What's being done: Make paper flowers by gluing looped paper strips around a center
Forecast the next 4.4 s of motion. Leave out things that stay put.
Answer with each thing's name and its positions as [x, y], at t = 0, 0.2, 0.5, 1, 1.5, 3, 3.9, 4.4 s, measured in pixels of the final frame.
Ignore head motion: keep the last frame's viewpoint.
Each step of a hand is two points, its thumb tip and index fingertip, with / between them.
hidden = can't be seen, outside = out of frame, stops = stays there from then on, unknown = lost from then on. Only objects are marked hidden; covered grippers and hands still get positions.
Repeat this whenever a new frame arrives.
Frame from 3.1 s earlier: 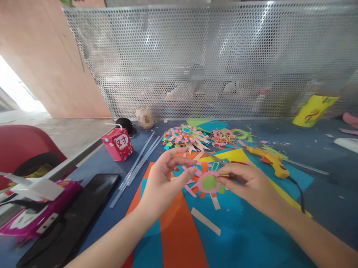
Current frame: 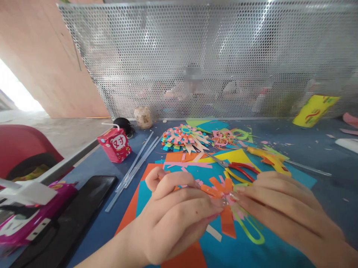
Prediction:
orange and pink paper flower: [227, 201] [227, 201] [227, 201] [226, 200] [217, 174] [209, 184] stops
left hand: [200, 205]/[222, 206] [200, 208]/[219, 209] [198, 206]/[218, 207] [198, 201]/[217, 208] [197, 181]/[188, 152] [192, 165]/[187, 154] stops
right hand: [264, 213]/[241, 196] [263, 213]/[240, 198] [262, 210]/[240, 198] [265, 212]/[238, 204] [234, 173]/[226, 174] [218, 178]/[214, 182] stops

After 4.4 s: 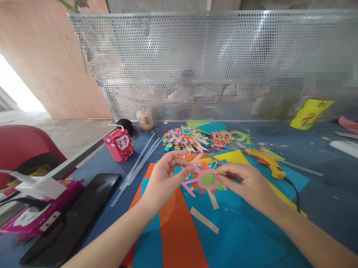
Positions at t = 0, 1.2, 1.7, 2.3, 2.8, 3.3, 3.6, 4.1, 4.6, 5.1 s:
orange and pink paper flower: [208, 179] [213, 174] [213, 174] [213, 174] [213, 175] [211, 177] [212, 177] [212, 177] [212, 173] [208, 181]
left hand: [193, 164]/[188, 154] [200, 179]/[199, 167] [197, 178]/[198, 166] [201, 180]/[199, 168] [202, 183]/[200, 168] [201, 182]/[199, 169] [202, 183]/[200, 168] [199, 182]/[200, 168] [190, 163]/[186, 153] [192, 163]/[191, 158]
right hand: [216, 175]/[213, 178] [230, 186]/[220, 183] [231, 183]/[220, 182] [230, 187]/[220, 184] [231, 189]/[219, 185] [232, 190]/[219, 188] [231, 189]/[219, 188] [232, 191]/[220, 188] [218, 169]/[216, 170] [213, 175]/[212, 178]

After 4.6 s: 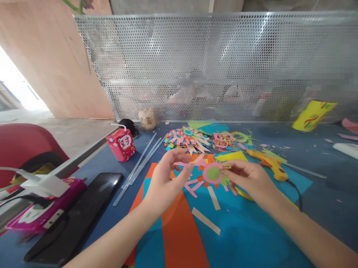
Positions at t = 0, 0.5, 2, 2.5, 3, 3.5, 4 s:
orange and pink paper flower: [214, 173] [210, 181] [209, 182] [209, 183] [209, 183] [216, 163] [219, 160]
left hand: [192, 163]/[189, 153] [195, 163]/[193, 158] [196, 167]/[192, 160] [197, 164]/[192, 159] [194, 163]/[190, 158] [197, 179]/[192, 169] [192, 185]/[195, 179]
right hand: [220, 170]/[218, 171] [216, 176]/[214, 179] [214, 177]/[213, 179] [213, 179]/[212, 179] [215, 177]/[213, 179] [225, 164]/[223, 160] [229, 162]/[226, 156]

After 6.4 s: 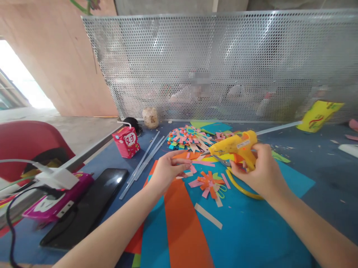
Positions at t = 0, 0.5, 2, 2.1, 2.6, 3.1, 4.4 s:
yellow hot glue gun: [237, 147] [234, 147] [228, 151] [229, 151] [229, 151] [228, 152] [250, 154]
pink paper strip: [188, 157] [186, 160] [192, 161] [192, 161] [193, 160] [191, 158] [198, 167]
left hand: [192, 164]/[186, 151] [194, 162]/[187, 160] [195, 163]/[190, 159] [194, 163]/[190, 160] [195, 162]/[189, 160] [196, 164]/[192, 161] [198, 169]/[197, 166]
right hand: [231, 162]/[245, 151] [230, 163]/[243, 154] [232, 160]/[239, 157] [232, 160]/[239, 157] [233, 160]/[239, 157] [233, 161]/[237, 157] [249, 155]/[258, 156]

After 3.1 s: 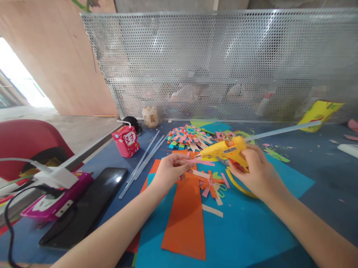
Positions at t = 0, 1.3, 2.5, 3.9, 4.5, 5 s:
orange and pink paper flower: [211, 184] [211, 184] [214, 169] [210, 173] [211, 174] [211, 178]
yellow hot glue gun: [228, 151] [250, 154] [267, 164] stops
pink paper strip: [191, 157] [198, 166] [199, 157] [208, 170] [211, 176] [218, 172]
left hand: [196, 163]/[192, 160] [198, 168]/[198, 165] [196, 160]/[187, 149] [211, 181]/[209, 155] [211, 181]/[206, 154] [215, 187]/[214, 159]
right hand: [233, 160]/[237, 156] [249, 155]/[258, 156] [224, 166]/[221, 168] [218, 176]/[215, 178] [222, 174]/[220, 178] [220, 181]/[219, 187]

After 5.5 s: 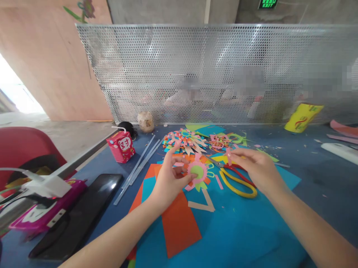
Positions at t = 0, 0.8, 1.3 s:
pink paper strip: [229, 156] [240, 146] [227, 153]
left hand: [196, 175]/[181, 146] [197, 170]/[192, 163] [198, 171]/[194, 169]
right hand: [229, 154]/[227, 156] [245, 144]/[243, 145] [234, 152]/[234, 153]

